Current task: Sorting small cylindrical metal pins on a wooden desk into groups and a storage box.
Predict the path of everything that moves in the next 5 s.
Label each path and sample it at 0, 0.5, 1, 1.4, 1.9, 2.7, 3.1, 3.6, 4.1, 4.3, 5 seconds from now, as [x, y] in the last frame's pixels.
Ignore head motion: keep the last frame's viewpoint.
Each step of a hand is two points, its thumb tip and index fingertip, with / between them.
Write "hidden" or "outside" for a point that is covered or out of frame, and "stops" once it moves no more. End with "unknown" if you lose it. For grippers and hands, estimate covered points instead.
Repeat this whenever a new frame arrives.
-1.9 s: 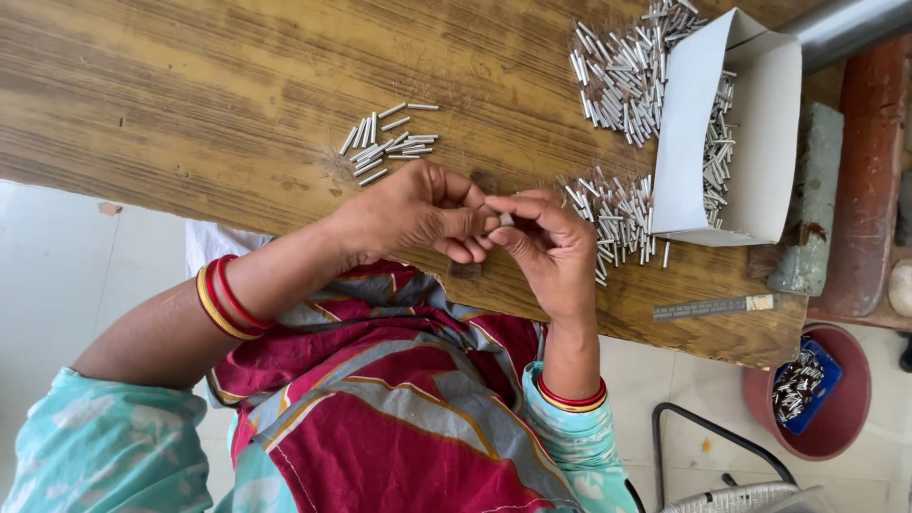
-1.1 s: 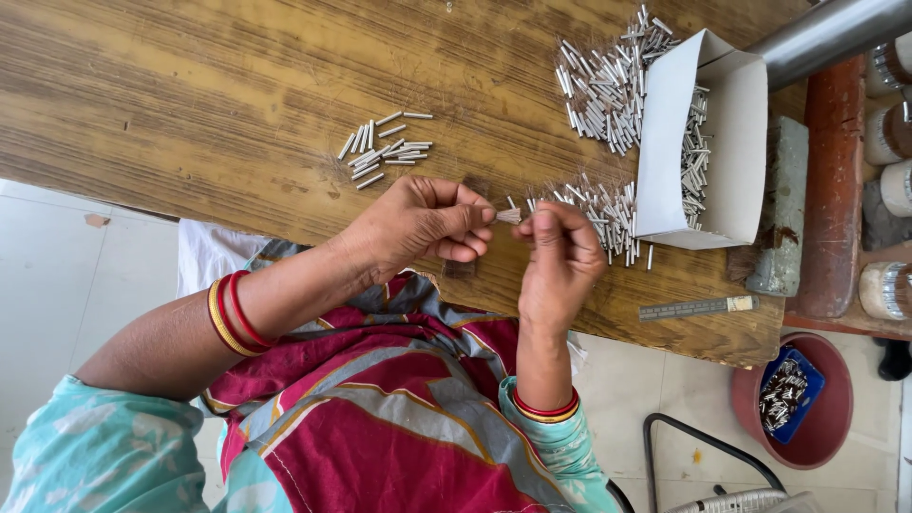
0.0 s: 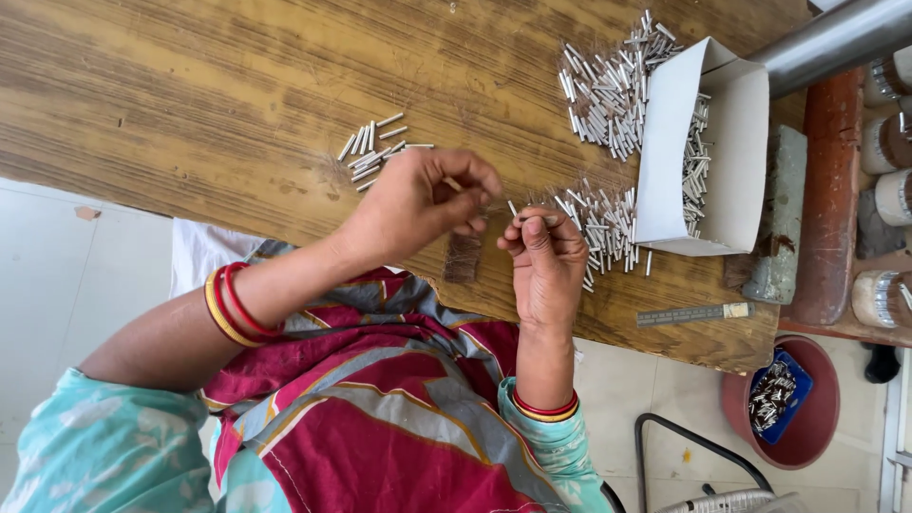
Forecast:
small silver metal tube: hidden hidden [502, 221] [495, 221] [504, 221] [505, 215] [521, 213] [506, 222] hidden hidden hidden
small tuft of brown bristles: [539, 221] [527, 223] [527, 217] [517, 219] [518, 220] [515, 206] [528, 204] [527, 214] [526, 224] hidden hidden
flat strip of brown bristles: [466, 239] [466, 239] [466, 239] [466, 239] [466, 239] [466, 239] [466, 239] [466, 239] [472, 235] [475, 233] [485, 227]
left hand: [476, 199]/[489, 188] [490, 227]/[500, 221] [482, 238]/[520, 169] [471, 240]/[516, 174] [468, 243]/[513, 171] [494, 217]/[501, 210] [478, 254]/[484, 249] [486, 221]/[494, 208] [468, 257]/[538, 195] [502, 264]/[511, 168] [432, 188]/[466, 136]
right hand: [532, 226]/[528, 217] [512, 221]/[512, 220] [520, 221]/[517, 216] [510, 221]/[511, 213] [506, 234]/[529, 190] [501, 226]/[504, 217] [518, 225]/[522, 211] [508, 233]/[523, 223] [519, 233]/[545, 222] [567, 222]/[596, 218] [590, 219]/[556, 152]

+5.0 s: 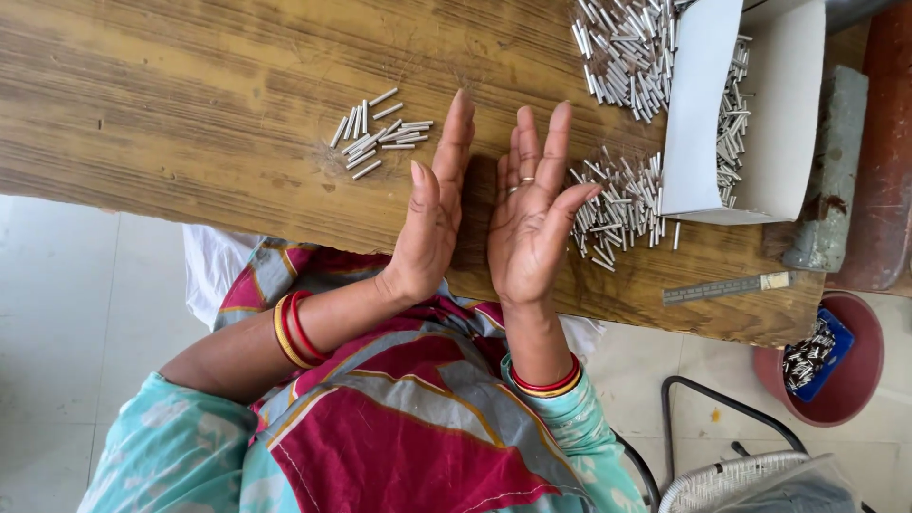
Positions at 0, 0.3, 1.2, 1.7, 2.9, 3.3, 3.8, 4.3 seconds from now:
small silver metal tube: [383, 97] [383, 97] [383, 97] [383, 97] [383, 97] [383, 97] [383, 97] [439, 102]
small tuft of brown bristles: hidden hidden hidden hidden [505, 193] [521, 188] [527, 203] [546, 195]
left hand: [421, 168]/[460, 104] [468, 202]/[479, 187] [472, 214]/[479, 191] [475, 214]/[486, 187] [483, 191]/[497, 197] [486, 185]/[496, 192] [479, 190]/[484, 188] [437, 111]/[443, 89]
right hand: [601, 193]/[563, 116] [508, 193]/[512, 156] [490, 207]/[497, 186] [490, 208]/[498, 190] [512, 195]/[512, 189] [592, 200]/[595, 177] [511, 204]/[516, 198] [542, 198]/[536, 191]

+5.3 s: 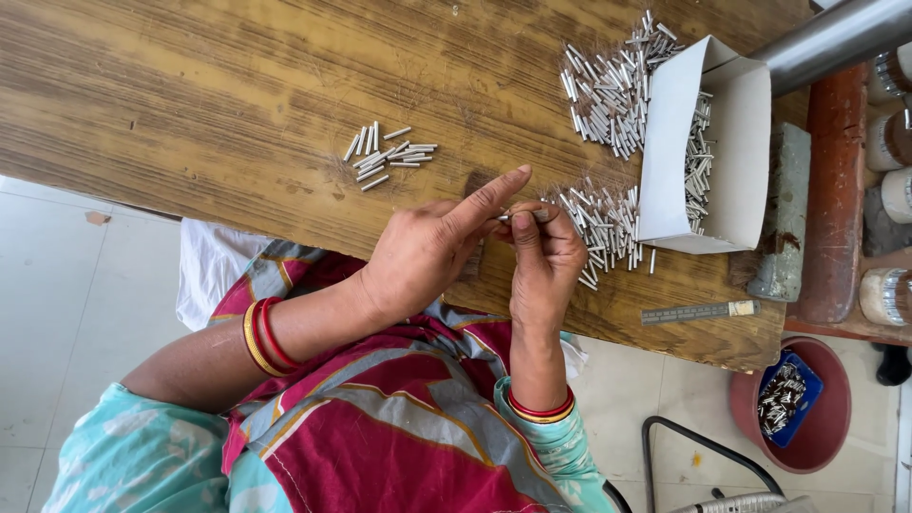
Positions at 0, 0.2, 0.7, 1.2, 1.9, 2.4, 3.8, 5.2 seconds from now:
small tuft of brown bristles: [529, 214] [526, 214] [521, 223] [509, 218] [490, 211] [519, 218] hidden hidden
left hand: [480, 235]/[517, 165] [475, 236]/[515, 167] [463, 245]/[517, 174] [466, 242]/[516, 171] [481, 220]/[489, 207] [446, 228]/[510, 156] [459, 248]/[477, 237] [477, 231]/[480, 230]
right hand: [522, 216]/[520, 211] [517, 216]/[516, 211] [499, 222]/[502, 214] [505, 221]/[508, 206] [508, 225]/[520, 215] [522, 225]/[549, 223] [493, 247]/[495, 223] [489, 237]/[497, 209]

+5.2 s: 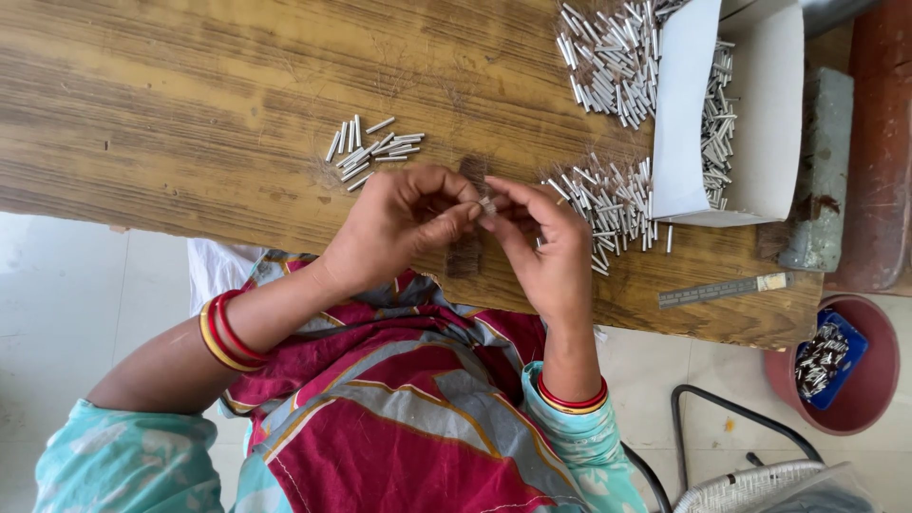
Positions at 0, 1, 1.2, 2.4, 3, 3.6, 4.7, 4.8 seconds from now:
small tuft of brown bristles: [487, 205] [505, 206] [507, 200] [533, 205] [534, 200] [521, 201] stops
left hand: [469, 214]/[474, 213] [473, 201]/[486, 208] [471, 200]/[483, 207] [491, 210]/[508, 211] [482, 222]/[511, 147] [463, 229]/[508, 155] [484, 223]/[501, 148] [485, 228]/[503, 146]
right hand: [485, 219]/[491, 188] [505, 207]/[508, 197] [558, 207]/[566, 180] [528, 210]/[533, 200] [527, 204]/[528, 192] [507, 204]/[510, 192] [510, 209]/[512, 182] [503, 213]/[504, 197]

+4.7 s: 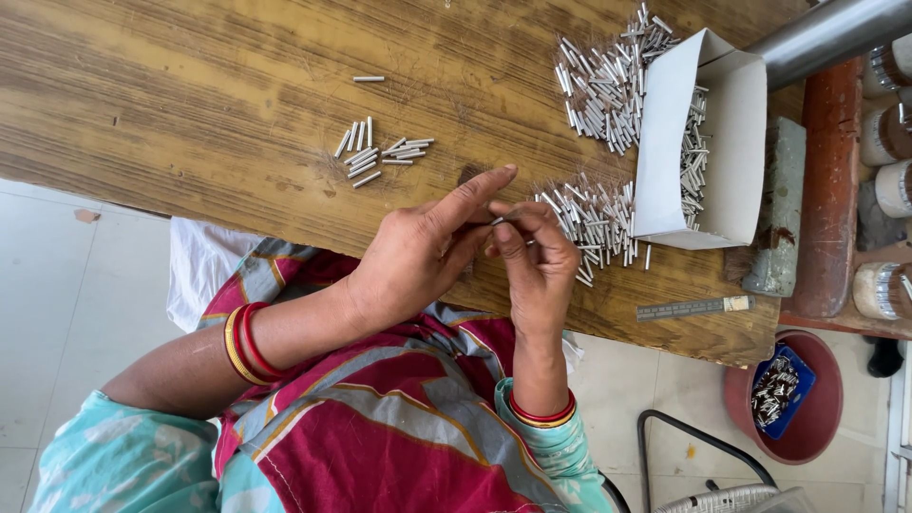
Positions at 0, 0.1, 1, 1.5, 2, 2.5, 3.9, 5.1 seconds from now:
left hand: [484, 236]/[505, 167] [485, 240]/[506, 165] [462, 243]/[531, 198] [465, 266]/[482, 218] [424, 229]/[446, 169] [448, 261]/[467, 247] [443, 181]/[462, 130] [442, 267]/[451, 257]
right hand: [507, 225]/[510, 200] [501, 228]/[502, 213] [508, 228]/[534, 209] [537, 236]/[550, 224] [588, 238]/[554, 167] [482, 262]/[486, 239] [584, 197]/[544, 139] [474, 265]/[476, 238]

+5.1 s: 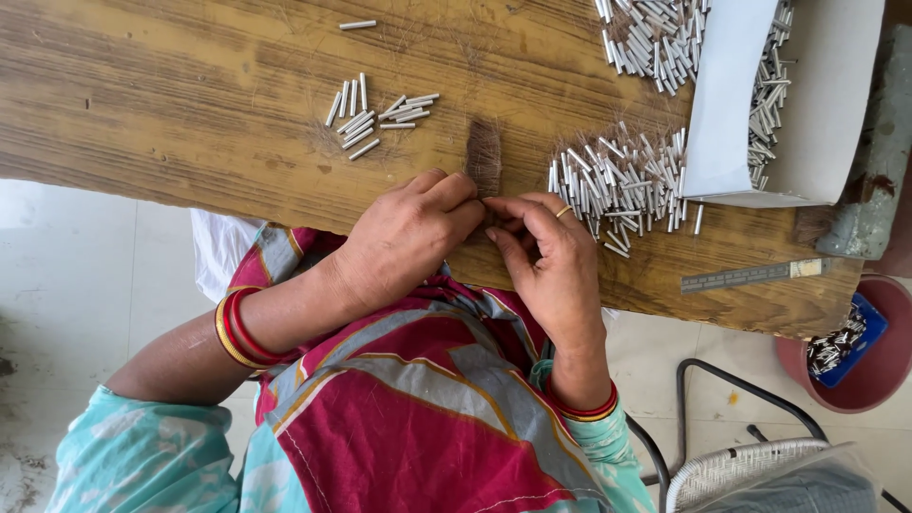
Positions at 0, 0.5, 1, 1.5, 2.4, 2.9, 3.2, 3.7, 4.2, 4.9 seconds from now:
small silver metal tube: [358, 24] [358, 24] [358, 24] [358, 24] [358, 24] [358, 24] [358, 24] [358, 24] [418, 95] [515, 210]
small tuft of brown bristles: hidden hidden hidden hidden [515, 208] [525, 196] [531, 187] [550, 202] [581, 187] [567, 186]
left hand: [458, 233]/[469, 222] [465, 234]/[467, 222] [470, 245]/[486, 211] [471, 247]/[484, 217] [491, 211]/[507, 213] [492, 192]/[507, 202] [489, 188]/[502, 195] [466, 130]/[465, 126] [480, 130]/[499, 112] [504, 206]/[542, 142]
right hand: [495, 230]/[497, 201] [490, 233]/[494, 201] [495, 236]/[497, 212] [496, 233]/[497, 210] [514, 213]/[520, 206] [517, 200]/[519, 193] [576, 194]/[604, 154] [531, 202]/[535, 195] [570, 196]/[564, 191] [557, 189]/[555, 180]

